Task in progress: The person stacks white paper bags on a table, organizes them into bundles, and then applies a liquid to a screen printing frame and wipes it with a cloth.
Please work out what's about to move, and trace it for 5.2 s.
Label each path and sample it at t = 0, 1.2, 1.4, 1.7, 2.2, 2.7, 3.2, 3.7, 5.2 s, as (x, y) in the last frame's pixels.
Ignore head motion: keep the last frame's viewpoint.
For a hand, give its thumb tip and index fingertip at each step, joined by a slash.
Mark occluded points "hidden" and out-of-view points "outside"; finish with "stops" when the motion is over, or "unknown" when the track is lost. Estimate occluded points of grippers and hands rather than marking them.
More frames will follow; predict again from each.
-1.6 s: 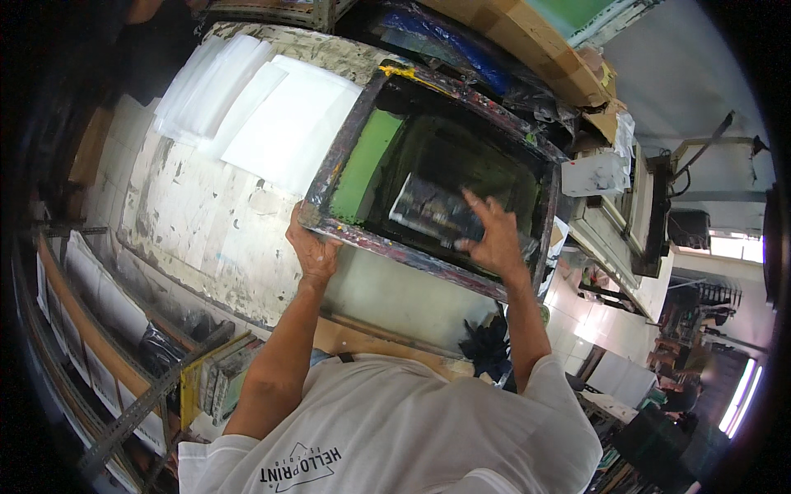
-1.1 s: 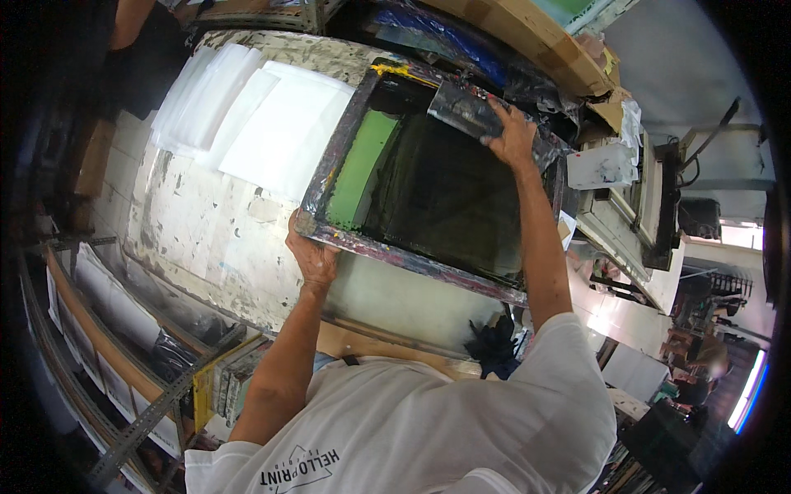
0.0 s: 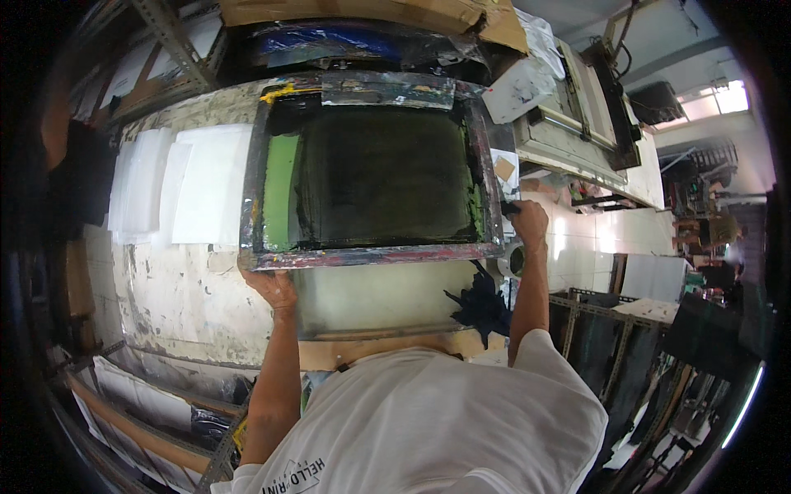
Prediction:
paint-stained screen printing frame: (374, 173) (345, 170) (348, 171) (350, 171) (359, 166) (357, 167) (368, 170) (378, 173) (382, 158)
small ink-soaked wad: (509, 209) (342, 196) (340, 161) (341, 149) (369, 123) (455, 196) (455, 208) (515, 213) hidden
left hand: (281, 260)/(246, 248) (285, 265)/(255, 246) (286, 264)/(252, 248) (286, 263)/(252, 248) (286, 260)/(252, 245) (283, 257)/(253, 246) (281, 258)/(247, 249) (273, 258)/(236, 247) (242, 242)/(194, 222)
right hand: (511, 216)/(514, 203) (348, 199)/(340, 192) (342, 165)/(335, 158) (347, 160)/(341, 154) (367, 131)/(363, 125) (455, 197)/(451, 187) (458, 210)/(452, 202) (523, 236)/(525, 226) (471, 183)/(450, 170)

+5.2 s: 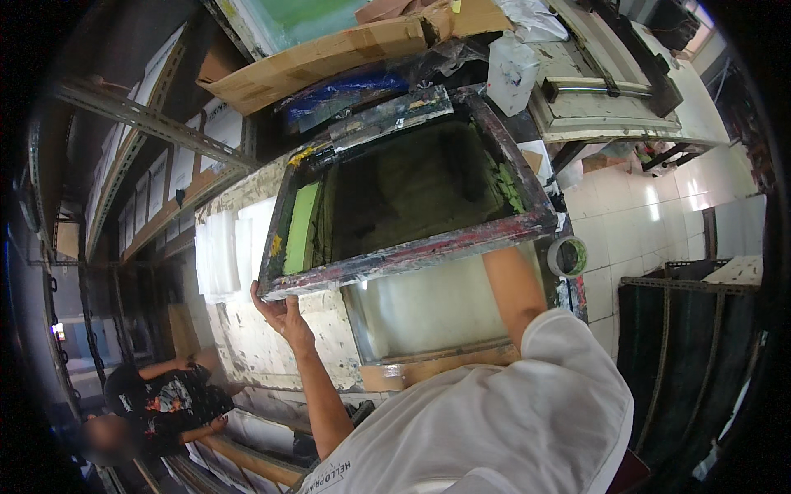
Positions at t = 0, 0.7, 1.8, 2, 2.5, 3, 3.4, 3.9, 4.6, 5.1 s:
paint-stained screen printing frame: (402, 191) (405, 198) (389, 198) (387, 198) (388, 197) (395, 199) (398, 197) (393, 195) (401, 195) (399, 189)
dark navy cloth: hidden hidden hidden hidden hidden hidden hidden hidden (460, 288) (526, 307)
left hand: (294, 290)/(255, 281) (308, 300)/(271, 291) (312, 297)/(268, 290) (313, 298)/(270, 291) (312, 298)/(269, 289) (315, 299)/(273, 292) (317, 297)/(275, 289) (310, 296)/(267, 290) (316, 295)/(273, 287) (285, 278)/(247, 268)
right hand: (498, 189)/(474, 181) (502, 210)/(477, 205) (412, 200)/(391, 201) (407, 212)/(384, 214) (409, 189)/(390, 190) (506, 227)/(481, 223) (514, 202)/(489, 198) (407, 214)/(386, 219) (490, 268)/(463, 257) (534, 307)/(542, 287)

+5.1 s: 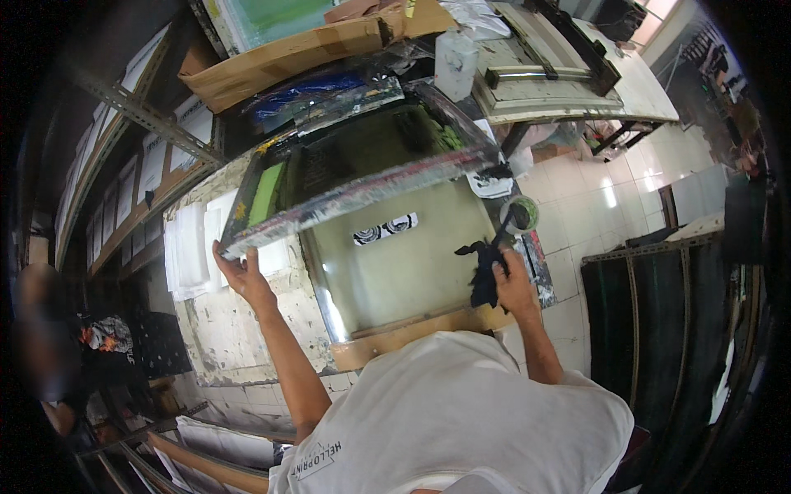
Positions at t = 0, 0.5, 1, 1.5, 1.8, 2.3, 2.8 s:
paint-stained screen printing frame: (358, 161) (340, 138) (316, 175) (335, 144) (320, 98) (337, 52) (346, 42)
dark navy cloth: (487, 267) (508, 272) (508, 287) (508, 287) (508, 287) hidden hidden
left hand: (254, 246)/(218, 240) (233, 222)/(201, 217) (248, 233)/(210, 228) (359, 355)/(334, 346) (414, 392)/(413, 392) (362, 361)/(359, 363) (340, 320)/(333, 330)
right hand: (495, 266)/(500, 246) (506, 282)/(526, 261) (402, 187)/(398, 134) (411, 133)/(406, 100) (408, 72)/(410, 33) (419, 11)/outside (434, 3)/outside

